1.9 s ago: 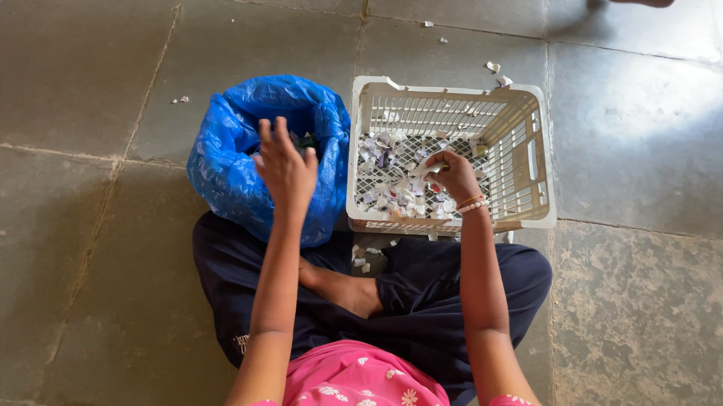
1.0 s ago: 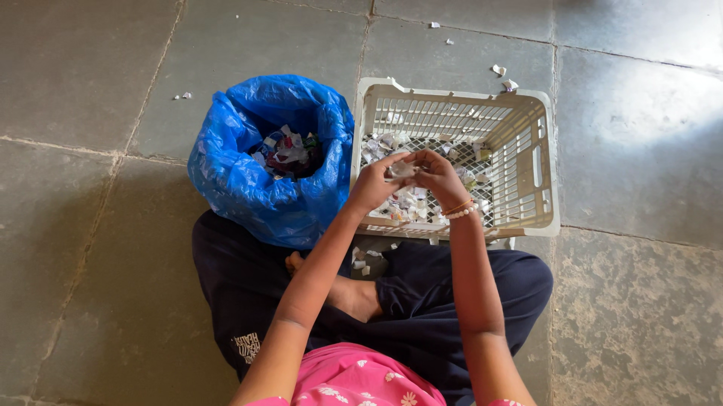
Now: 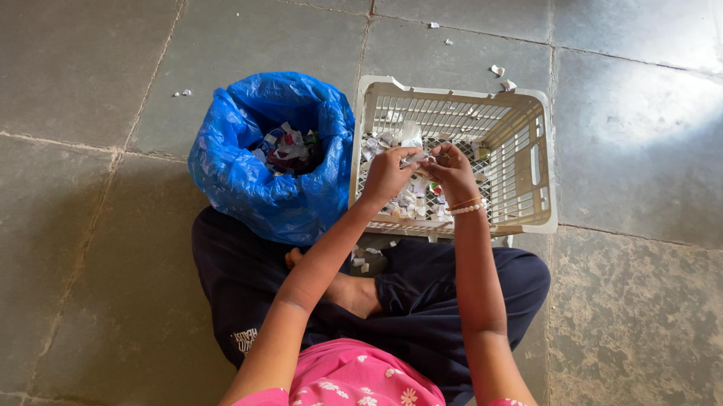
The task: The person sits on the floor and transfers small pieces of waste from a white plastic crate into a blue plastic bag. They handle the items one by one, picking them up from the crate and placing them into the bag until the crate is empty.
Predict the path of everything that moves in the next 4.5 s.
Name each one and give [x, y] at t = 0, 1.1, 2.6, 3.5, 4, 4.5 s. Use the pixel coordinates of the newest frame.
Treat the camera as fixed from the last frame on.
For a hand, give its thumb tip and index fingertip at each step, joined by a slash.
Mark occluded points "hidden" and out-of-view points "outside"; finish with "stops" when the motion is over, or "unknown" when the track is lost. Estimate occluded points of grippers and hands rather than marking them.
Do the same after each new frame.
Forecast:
translucent wrapper strip: [413, 149] [270, 118] [288, 133] stops
left hand: [417, 165]/[418, 150] [301, 128]/[289, 110] [356, 243]/[365, 232] [368, 246]/[358, 255] [352, 278]/[335, 291] [334, 286]/[321, 301]
right hand: [427, 162]/[434, 154] [434, 161]/[435, 157] [356, 242]/[356, 241] [377, 251]/[384, 252] [361, 279]/[366, 275] [340, 283]/[351, 282]

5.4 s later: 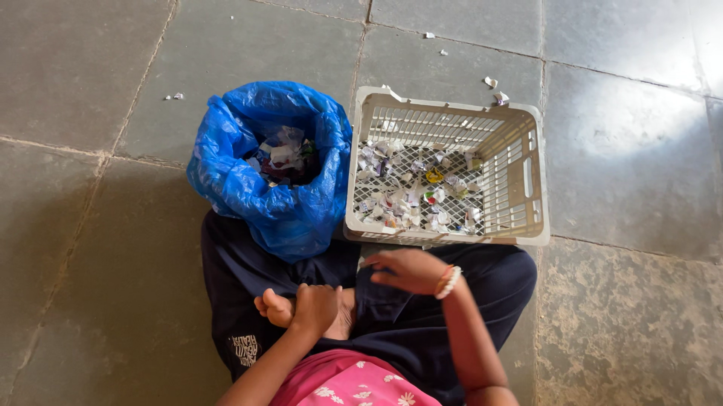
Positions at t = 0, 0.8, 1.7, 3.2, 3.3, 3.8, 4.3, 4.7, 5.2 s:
handful of white paper scraps: hidden hidden [384, 164] [413, 176] [418, 162] [345, 95] [289, 142] stops
left hand: [339, 290]/[326, 303] [347, 296]/[333, 286] [344, 294]/[336, 281] [347, 293]/[341, 277] [348, 291]/[342, 275] [350, 287]/[342, 281] [352, 286]/[342, 277] [348, 287]/[340, 276] [348, 287]/[337, 271]
right hand: [376, 279]/[370, 262] [418, 206]/[413, 178] [415, 224]/[414, 217] [414, 180]/[414, 174] [418, 165]/[420, 156] [342, 95]/[343, 80] [304, 128]/[297, 126] [389, 119]/[388, 124] [430, 159]/[434, 141]

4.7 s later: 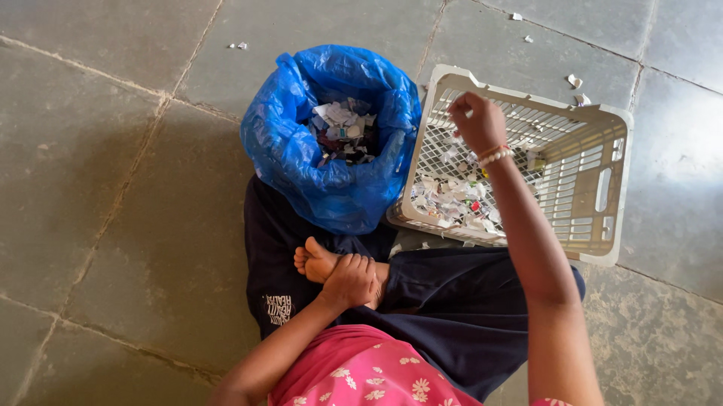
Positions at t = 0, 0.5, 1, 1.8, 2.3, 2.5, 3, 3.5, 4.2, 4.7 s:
handful of white and yellow scraps: hidden hidden [448, 199] [420, 199] [421, 196] [423, 200] [429, 173] [472, 90] [352, 90] [347, 121]
right hand: [452, 110]/[449, 115] [480, 156]/[489, 137] [456, 178]/[477, 164] [420, 206]/[407, 190] [424, 221]/[414, 209] [422, 211]/[412, 209] [432, 179]/[432, 176] [465, 104]/[463, 101] [347, 104]/[346, 83] [429, 94]/[418, 94]

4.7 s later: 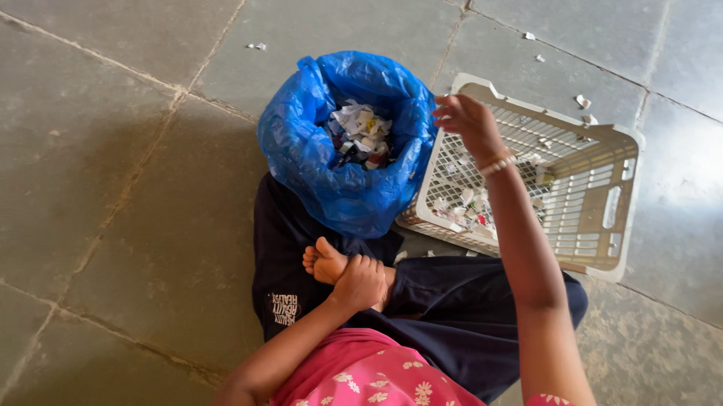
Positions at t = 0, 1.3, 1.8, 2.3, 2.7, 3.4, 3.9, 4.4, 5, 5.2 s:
bunch of paper and foil scraps: hidden hidden hidden hidden [463, 210] [451, 213] [480, 195] [476, 146] [365, 124] [365, 124]
left hand: [386, 279]/[376, 272] [416, 269]/[411, 264] [415, 269]/[413, 266] [413, 269]/[411, 267] [412, 268]/[410, 267] [413, 267]/[411, 266] stops
right hand: [448, 103]/[437, 102] [506, 212]/[515, 211] [460, 240]/[472, 242] [478, 221]/[466, 218] [469, 198]/[474, 187] [453, 220]/[445, 205] [484, 193]/[481, 189] [503, 135]/[509, 133] [397, 127]/[381, 100] [435, 134]/[426, 123]

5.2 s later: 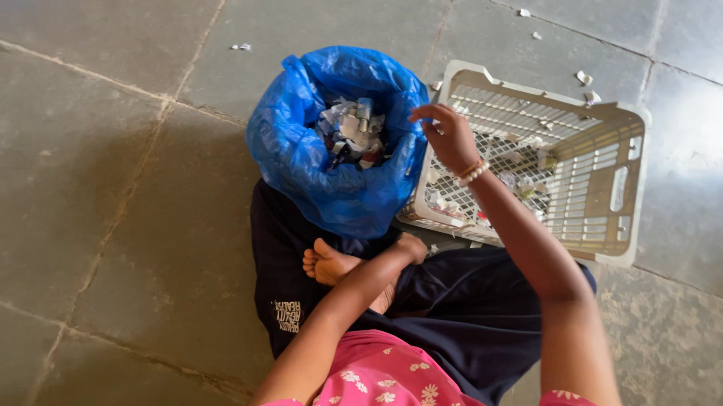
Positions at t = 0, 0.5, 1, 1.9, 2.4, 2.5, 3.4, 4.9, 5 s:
white plastic crate: [528, 162] [528, 162] [528, 162] [516, 153] [519, 155] [523, 158] [511, 159] stops
small bunch of white scraps: hidden hidden [436, 212] [423, 213] [416, 217] [418, 217] [349, 109] [340, 111] [340, 111]
left hand: [415, 257]/[414, 255] [418, 255]/[415, 257] [420, 256]/[417, 259] [445, 237]/[453, 229] [450, 232]/[457, 221] [450, 232]/[456, 219] [425, 248]/[427, 238] [413, 243]/[411, 239] [413, 243]/[411, 239]
right hand: [426, 124]/[415, 114] [513, 166]/[516, 158] [450, 158]/[476, 139] [432, 226]/[413, 215] [431, 219]/[420, 218] [432, 218]/[425, 217] [358, 116]/[341, 109] [410, 105]/[400, 95] [428, 137]/[417, 130]

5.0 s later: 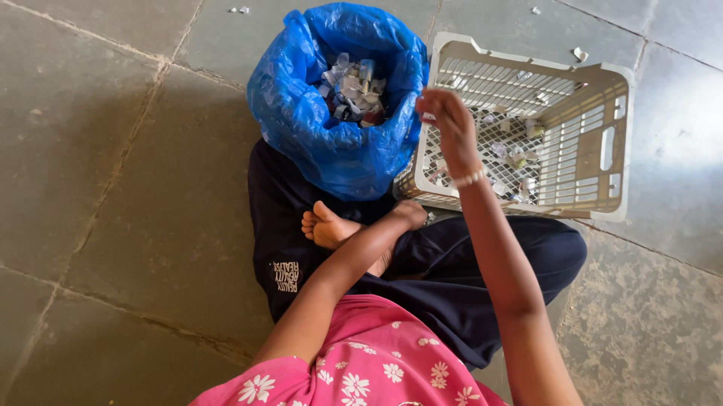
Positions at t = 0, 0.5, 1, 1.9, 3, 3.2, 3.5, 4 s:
clump of white paper bits: hidden [451, 171] [451, 171] [451, 171] [430, 195] [439, 187] [471, 133] [358, 93]
left hand: [415, 221]/[413, 217] [414, 225]/[411, 221] [416, 229]/[413, 226] [446, 223]/[457, 204] [446, 203]/[454, 194] [447, 202]/[454, 192] stops
right hand: [436, 103]/[426, 96] [476, 246]/[478, 236] [447, 243]/[445, 238] [486, 219]/[499, 200] [436, 201]/[431, 197] [441, 187]/[440, 186] [466, 130]/[463, 125] [363, 70]/[351, 59]

